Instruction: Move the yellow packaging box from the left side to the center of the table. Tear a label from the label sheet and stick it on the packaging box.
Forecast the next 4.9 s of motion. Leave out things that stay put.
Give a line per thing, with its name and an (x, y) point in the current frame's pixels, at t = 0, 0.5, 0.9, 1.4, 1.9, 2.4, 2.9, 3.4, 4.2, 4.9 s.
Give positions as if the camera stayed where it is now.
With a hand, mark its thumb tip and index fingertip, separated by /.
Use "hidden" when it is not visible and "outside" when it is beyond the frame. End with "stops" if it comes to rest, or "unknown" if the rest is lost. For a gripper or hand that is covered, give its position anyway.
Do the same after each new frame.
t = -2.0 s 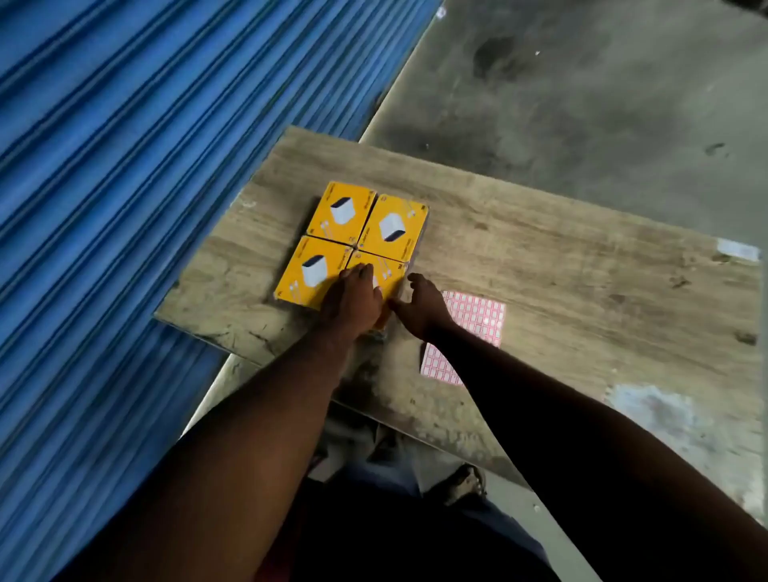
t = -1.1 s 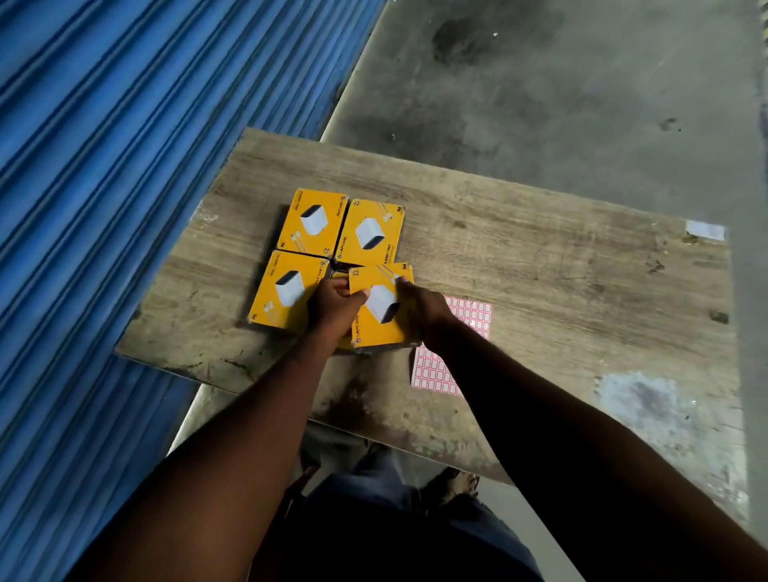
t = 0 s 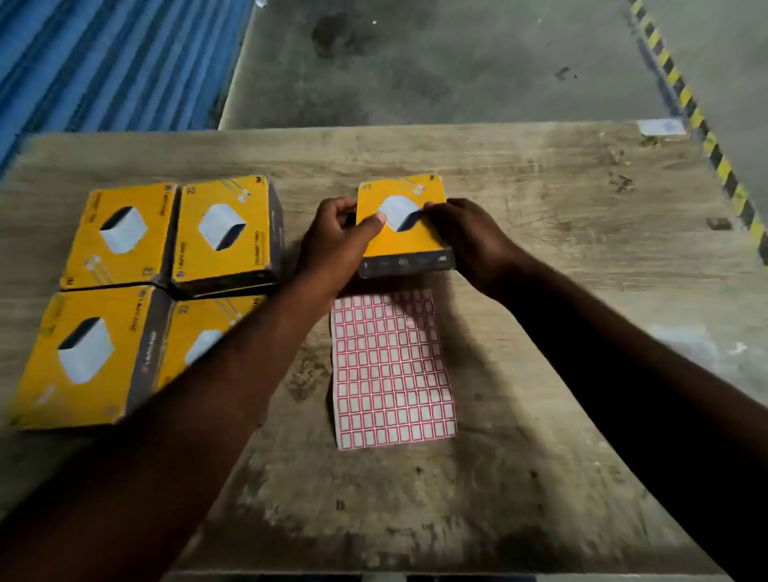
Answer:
yellow packaging box: (404, 223) (411, 311) (422, 416) (484, 422) (519, 418) (519, 369) (494, 366) (469, 344) (464, 385) (464, 385)
sheet of red-bordered white labels: (391, 366) (391, 366) (391, 366) (391, 366) (391, 366) (391, 366) (391, 366) (391, 366) (363, 356) (346, 357)
left hand: (382, 215)/(358, 203) (399, 241)/(390, 252) (402, 319)/(392, 300) (454, 339)/(449, 325) (476, 334)/(470, 278) (479, 333)/(467, 290) (464, 336)/(449, 295) (418, 318)/(408, 290) (357, 320)/(351, 271) (335, 284)/(336, 274)
right hand: (425, 212)/(415, 229) (422, 248)/(451, 194) (426, 387)/(446, 295) (473, 398)/(502, 317) (521, 346)/(535, 320) (554, 261)/(559, 252) (499, 286)/(534, 251) (477, 283)/(505, 247) (370, 321)/(372, 278) (398, 304)/(402, 276)

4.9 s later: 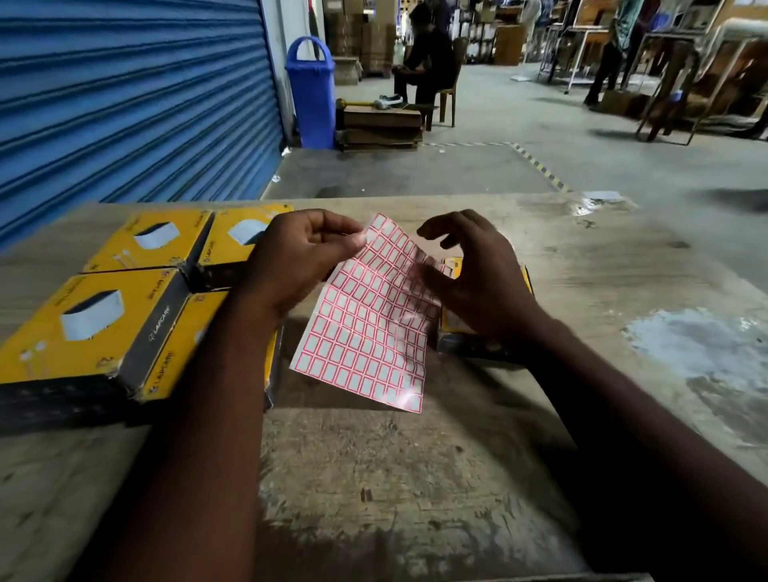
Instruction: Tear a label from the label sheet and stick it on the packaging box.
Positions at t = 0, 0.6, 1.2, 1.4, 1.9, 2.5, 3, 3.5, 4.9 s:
sheet of red-bordered white labels: (371, 316) (388, 329) (396, 338) (397, 337) (395, 341) (394, 348) (395, 357) (398, 358) (406, 368)
left hand: (362, 240)/(363, 229) (387, 227)/(391, 235) (392, 248)/(395, 251) (389, 247)/(397, 254) (387, 246)/(394, 259) (393, 257)/(401, 272) (389, 266)/(399, 279) (389, 268)/(400, 279) (386, 273)/(392, 280)
right hand: (418, 270)/(421, 238) (401, 253)/(410, 227) (408, 244)/(406, 250) (401, 259)/(409, 241) (402, 263)/(407, 244) (402, 276)/(409, 258) (399, 284)/(407, 273) (396, 284)/(412, 270) (402, 279)/(398, 287)

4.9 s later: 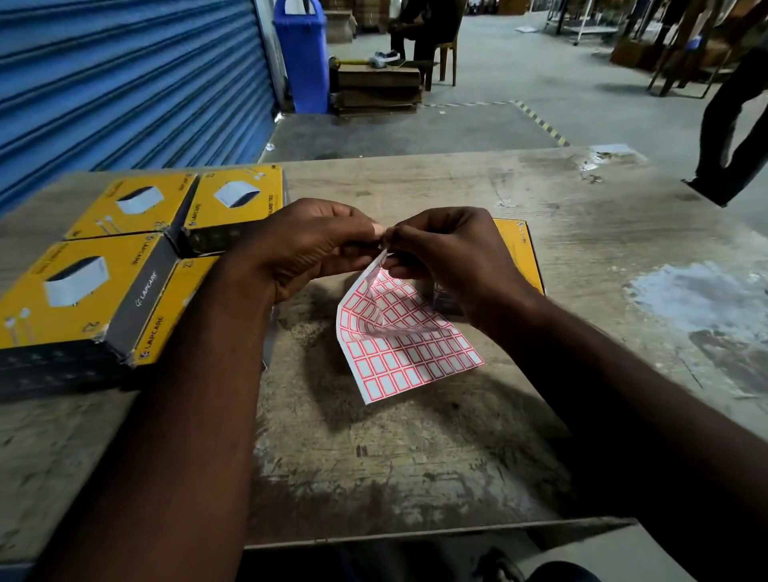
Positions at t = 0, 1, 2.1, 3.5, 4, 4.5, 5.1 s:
yellow packaging box: (492, 264) (492, 264) (492, 264) (488, 268) (493, 266) (455, 244) (438, 240)
sheet of red-bordered white labels: (398, 326) (396, 330) (385, 308) (387, 329) stops
small red-bordered label: hidden (382, 238) (389, 227) hidden (484, 296) (455, 252) (444, 249)
left hand: (377, 230)/(384, 239) (370, 227)/(380, 239) (356, 250)/(359, 231) (465, 280)/(466, 256) (478, 298)/(458, 250) (431, 217)/(438, 227) (417, 214)/(423, 217)
right hand: (394, 236)/(390, 245) (387, 246)/(388, 234) (397, 236)/(404, 233) (486, 284)/(471, 282) (493, 292)/(488, 290) (464, 242)/(456, 245) (451, 239)/(447, 243)

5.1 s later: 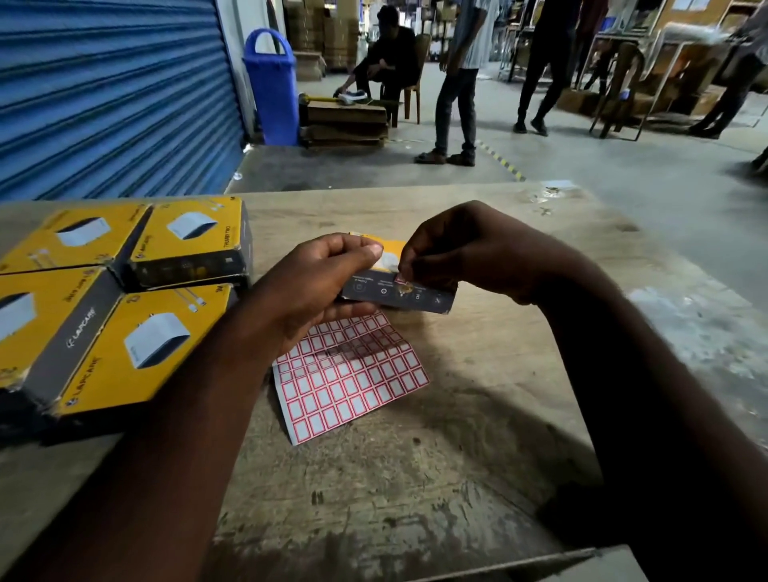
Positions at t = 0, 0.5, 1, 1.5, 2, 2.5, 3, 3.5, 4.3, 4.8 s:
yellow packaging box: (398, 272) (402, 274) (399, 277) (385, 251) (374, 240) (379, 230) (394, 238) (390, 238) (374, 246) (382, 226)
small red-bordered label: (403, 281) (406, 280) (408, 279) (396, 255) (389, 247) (393, 260) (407, 277) (399, 269) (389, 256) (382, 248)
left hand: (376, 247)/(383, 249) (381, 250)/(388, 250) (382, 258)/(388, 252) (364, 238)/(370, 231) (357, 233)/(360, 218) (366, 239)/(367, 220) (381, 253)/(382, 231) (372, 247)/(373, 229) (369, 233)/(345, 211) (363, 223)/(363, 212)
right hand: (410, 271)/(406, 275) (404, 282)/(408, 276) (404, 299)/(406, 267) (392, 263)/(406, 260) (388, 257)/(400, 255) (391, 269)/(409, 219) (408, 260)/(417, 243) (402, 249)/(425, 228) (404, 234)/(404, 232) (383, 250)/(421, 224)

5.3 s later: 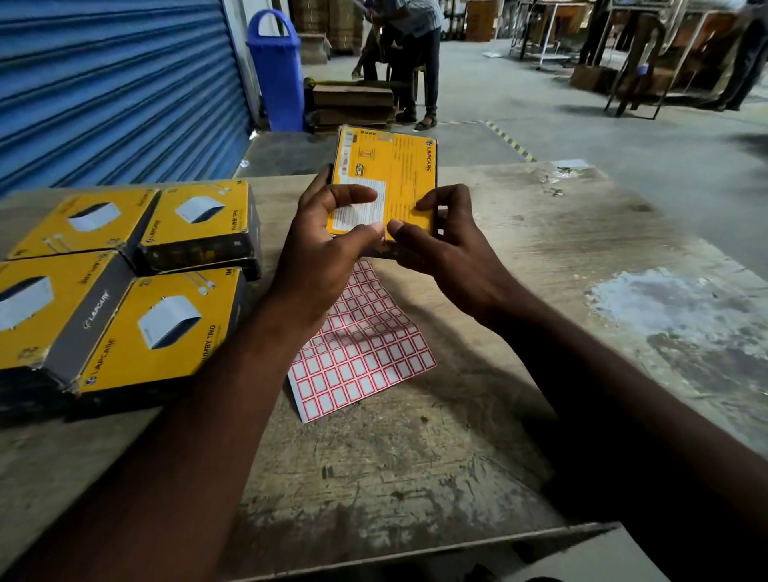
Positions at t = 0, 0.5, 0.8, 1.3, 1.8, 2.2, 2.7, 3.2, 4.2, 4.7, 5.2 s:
yellow packaging box: (385, 188) (395, 193) (393, 196) (383, 194) (398, 211) (414, 240) (458, 270) (439, 268) (408, 254) (465, 266) (466, 264)
small red-bordered label: (392, 233) (397, 240) (393, 235) (385, 228) (410, 246) (429, 281) hidden hidden hidden hidden hidden
left hand: (382, 222)/(381, 196) (390, 223)/(354, 175) (383, 232)/(357, 170) (380, 214)/(349, 169) (356, 222)/(328, 181) (387, 246)/(369, 222) (411, 280)/(411, 254) (347, 247)/(355, 236) (393, 244)/(375, 240) (441, 304)/(421, 279) (286, 282)/(301, 248)
right hand: (396, 222)/(420, 205) (421, 208)/(437, 210) (404, 214)/(432, 203) (394, 243)/(420, 200) (416, 208)/(436, 212) (432, 249)/(444, 257) (454, 259)/(473, 266) (405, 252)/(433, 226) (467, 261)/(429, 233) (468, 246)/(470, 233) (361, 271)/(359, 260)

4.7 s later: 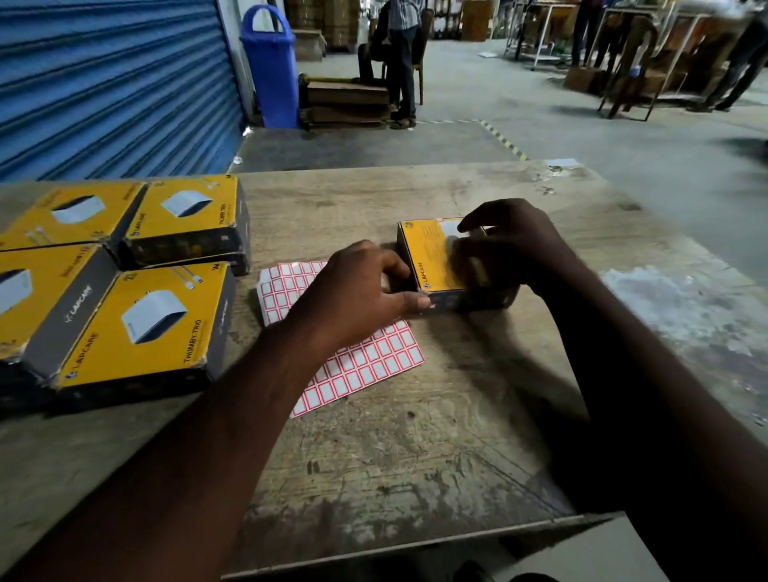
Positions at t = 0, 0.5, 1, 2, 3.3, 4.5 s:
yellow packaging box: (454, 262) (454, 259) (454, 259) (454, 259) (454, 259) (437, 255)
sheet of red-bordered white labels: (342, 337) (342, 337) (347, 334) (359, 335) (356, 333) (349, 339)
small red-bordered label: hidden hidden hidden hidden (336, 256) (446, 252)
left hand: (430, 299)/(411, 275) (275, 277)/(291, 244) (290, 265)/(293, 241) (300, 251)/(305, 237) (288, 284)/(299, 256) (420, 257)/(401, 238)
right hand: (458, 243)/(460, 229) (350, 266)/(348, 256) (306, 280)/(298, 256) (309, 271)/(305, 242) (340, 252)/(336, 240) (449, 249)/(439, 237)

